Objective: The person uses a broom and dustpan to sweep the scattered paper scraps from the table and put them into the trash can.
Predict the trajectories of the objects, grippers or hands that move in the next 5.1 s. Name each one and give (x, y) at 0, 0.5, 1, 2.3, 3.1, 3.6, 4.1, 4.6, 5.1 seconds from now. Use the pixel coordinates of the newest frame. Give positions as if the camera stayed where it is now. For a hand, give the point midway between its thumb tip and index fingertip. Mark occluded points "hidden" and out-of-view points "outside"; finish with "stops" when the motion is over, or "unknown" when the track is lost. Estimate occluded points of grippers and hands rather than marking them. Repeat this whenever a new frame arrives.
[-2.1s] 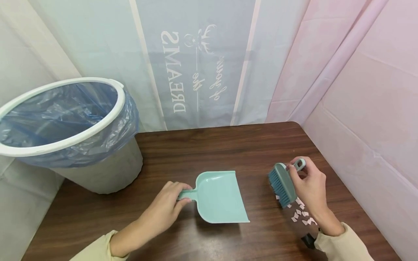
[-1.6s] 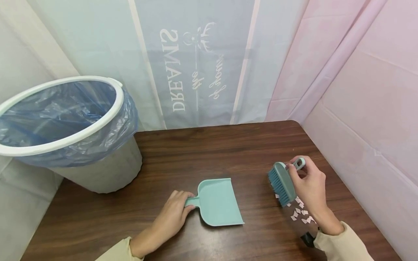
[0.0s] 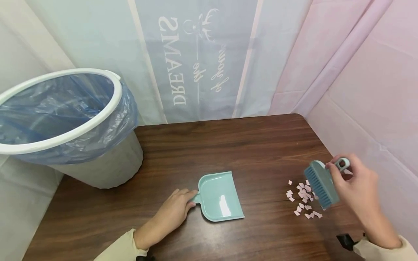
teal hand brush: (324, 182) (317, 192) (299, 187) (278, 163) (282, 180) (298, 187) (298, 204) (284, 187) (297, 174)
pink paper scraps: (302, 199) (303, 200) (294, 200) (276, 193) (278, 197) (280, 202) (276, 198) (269, 187) (271, 189)
right hand: (337, 164) (327, 179) (305, 173) (288, 162) (296, 177) (313, 179) (306, 192) (297, 179) (306, 164)

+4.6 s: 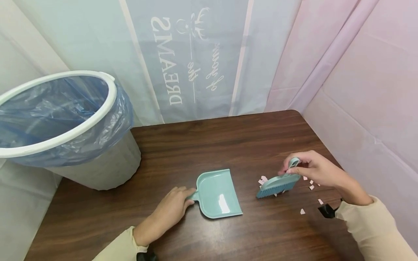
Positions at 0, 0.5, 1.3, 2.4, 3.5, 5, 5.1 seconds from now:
teal hand brush: (280, 183) (292, 169) (284, 175) (261, 163) (279, 169) (269, 180) (267, 180)
right hand: (292, 174) (301, 159) (286, 163) (275, 167) (287, 160) (268, 163) (266, 163)

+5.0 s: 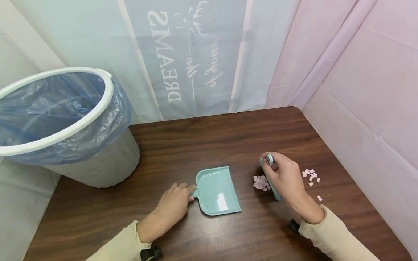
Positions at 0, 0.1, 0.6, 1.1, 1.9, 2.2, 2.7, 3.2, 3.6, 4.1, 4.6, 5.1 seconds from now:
teal hand brush: (269, 177) (267, 177) (247, 178) (239, 180) (238, 174) (235, 176) (241, 175) (250, 171) (249, 164) (235, 179) (237, 173) (245, 173)
pink paper scraps: (261, 183) (259, 183) (237, 184) (228, 186) (216, 189) (216, 189) (213, 187) stops
right hand: (268, 160) (266, 161) (247, 160) (237, 163) (243, 157) (243, 158) (243, 159) (252, 154) (247, 162) (234, 163) (241, 156) (246, 155)

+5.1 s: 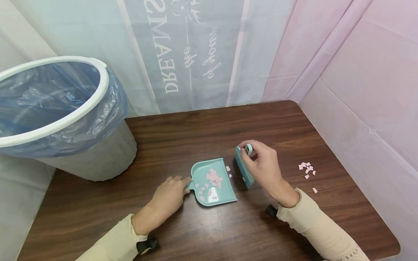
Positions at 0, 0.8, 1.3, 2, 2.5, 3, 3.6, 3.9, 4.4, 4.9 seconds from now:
mint green dustpan: (211, 182) (210, 182) (210, 182) (210, 182) (209, 182) (207, 179) (200, 174) (191, 167) (174, 146) (152, 126)
teal hand brush: (244, 166) (234, 173) (232, 173) (243, 167) (268, 168) (286, 168) stops
pink paper scraps: (212, 181) (212, 181) (212, 181) (212, 181) (212, 181) (212, 181) (200, 172) (192, 165) (174, 143) (151, 121)
left hand: (191, 187) (190, 188) (190, 188) (190, 187) (189, 187) (188, 184) (180, 180) (169, 173) (146, 154) (116, 134)
right hand: (244, 149) (232, 155) (233, 156) (250, 149) (279, 148) (303, 148) stops

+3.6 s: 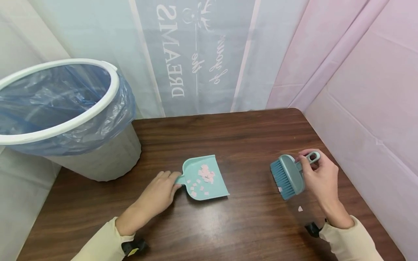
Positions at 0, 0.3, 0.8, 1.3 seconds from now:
mint green dustpan: (203, 178) (195, 171) (179, 149) (159, 129)
pink paper scraps: (204, 176) (198, 168) (182, 147) (164, 125)
left hand: (183, 183) (173, 176) (151, 156) (125, 136)

